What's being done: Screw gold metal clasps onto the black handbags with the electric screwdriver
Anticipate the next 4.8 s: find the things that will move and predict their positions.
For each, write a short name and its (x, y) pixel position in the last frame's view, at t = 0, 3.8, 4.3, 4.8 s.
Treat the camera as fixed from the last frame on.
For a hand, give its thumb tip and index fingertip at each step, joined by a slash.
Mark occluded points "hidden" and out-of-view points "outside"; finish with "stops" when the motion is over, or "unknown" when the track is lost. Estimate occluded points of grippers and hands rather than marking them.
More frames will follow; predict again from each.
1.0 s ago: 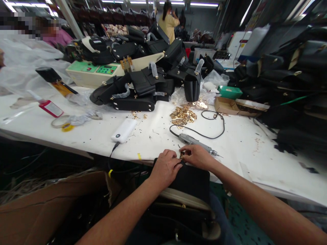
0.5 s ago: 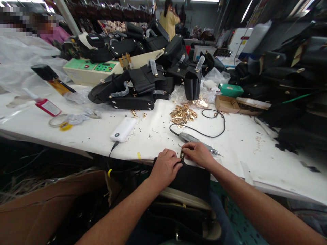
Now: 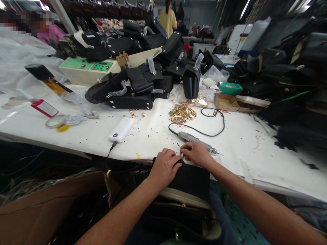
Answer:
gray electric screwdriver: (197, 142) (299, 127) (297, 127) (299, 125)
black handbag with beige lining: (181, 199) hidden hidden (193, 173)
right hand: (183, 151)/(180, 152) (282, 119)/(283, 126) (281, 119)/(281, 126) (283, 116)/(281, 122)

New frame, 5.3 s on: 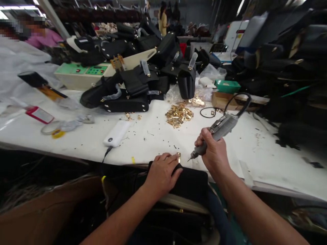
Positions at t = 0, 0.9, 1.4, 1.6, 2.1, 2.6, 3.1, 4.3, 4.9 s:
gray electric screwdriver: (216, 135) (198, 135) (199, 135) (198, 136) (199, 136) (200, 136) (204, 133) (184, 130) (186, 130)
right hand: (204, 130)/(204, 133) (184, 133)/(187, 135) (185, 133)/(188, 135) (186, 132)/(189, 136) (186, 132)/(189, 136) (184, 135)/(187, 136) (187, 132)/(190, 133) (170, 134)/(175, 140) (171, 135)/(176, 137)

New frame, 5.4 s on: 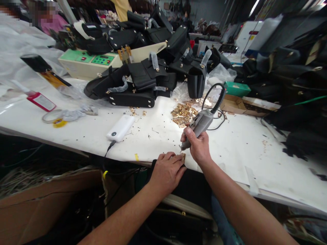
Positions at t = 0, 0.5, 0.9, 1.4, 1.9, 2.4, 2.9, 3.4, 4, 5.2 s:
gray electric screwdriver: (198, 127) (200, 128) (203, 133) (201, 133) (202, 133) (206, 134) (206, 134) (206, 134) (204, 133) (190, 138)
left hand: (185, 169)/(186, 162) (185, 169)/(187, 162) (185, 168)/(187, 164) (186, 169)/(186, 164) (185, 168)/(186, 164) (185, 167)/(186, 164) (185, 167)/(186, 164) (186, 169)/(186, 164) (186, 169)/(183, 149) (183, 169)/(181, 156)
right hand: (187, 130)/(184, 128) (189, 129)/(186, 129) (194, 130)/(190, 137) (191, 131)/(187, 138) (192, 132)/(188, 138) (196, 131)/(191, 136) (195, 132)/(191, 137) (196, 133)/(192, 137) (194, 132)/(190, 135) (177, 141)/(182, 148)

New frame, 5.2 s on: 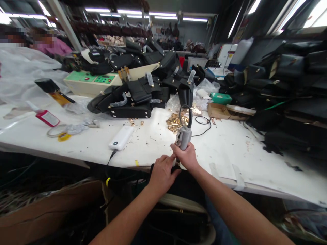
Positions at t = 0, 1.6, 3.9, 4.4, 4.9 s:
gray electric screwdriver: (182, 142) (193, 148) stops
black handbag with beige lining: (186, 93) (186, 93) (183, 95) (188, 94) (198, 104)

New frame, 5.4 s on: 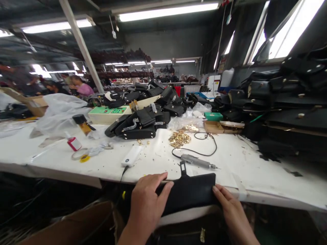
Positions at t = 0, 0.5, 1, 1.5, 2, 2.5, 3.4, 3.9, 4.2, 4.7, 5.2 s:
black handbag with beige lining: (186, 203) (183, 195) (188, 192) (184, 183) (183, 184) (184, 196) (184, 201) (183, 200) stops
gold metal clasp: hidden hidden hidden (183, 141) (182, 143) (182, 153) (181, 165) stops
left hand: (169, 183)/(168, 176) (175, 175)/(175, 176) (183, 182)/(181, 190) (179, 175)/(179, 176) (180, 173)/(179, 175) (179, 170)/(181, 171) (179, 167)/(180, 169) (179, 166)/(180, 168) stops
right hand: (213, 186)/(207, 185) (204, 186)/(200, 184) (193, 148)/(194, 152) (182, 143)/(181, 143) (183, 144)/(181, 144) (186, 152)/(182, 152) (182, 164)/(180, 163) (181, 164)/(179, 164) (182, 164)/(179, 164) stops

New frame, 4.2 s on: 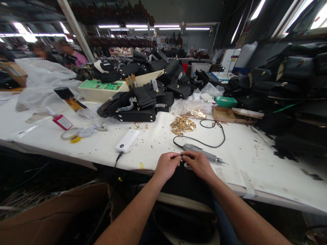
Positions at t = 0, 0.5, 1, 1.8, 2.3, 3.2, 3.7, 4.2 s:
black handbag with beige lining: (184, 203) (186, 203) (186, 203) (184, 202) (186, 209) stops
gold metal clasp: (181, 158) (183, 159) (182, 159) (181, 158) (184, 162) (183, 166) stops
left hand: (181, 157)/(182, 158) (182, 160)/(184, 159) (182, 159)/(184, 159) (181, 158)/(182, 160) (185, 170)/(187, 162) (182, 177)/(186, 171) stops
right hand: (184, 157)/(180, 156) (185, 158)/(181, 156) (186, 158)/(181, 157) (183, 158)/(182, 156) (185, 158)/(184, 159) (184, 161)/(182, 162) (186, 159)/(184, 159) (187, 166)/(185, 163)

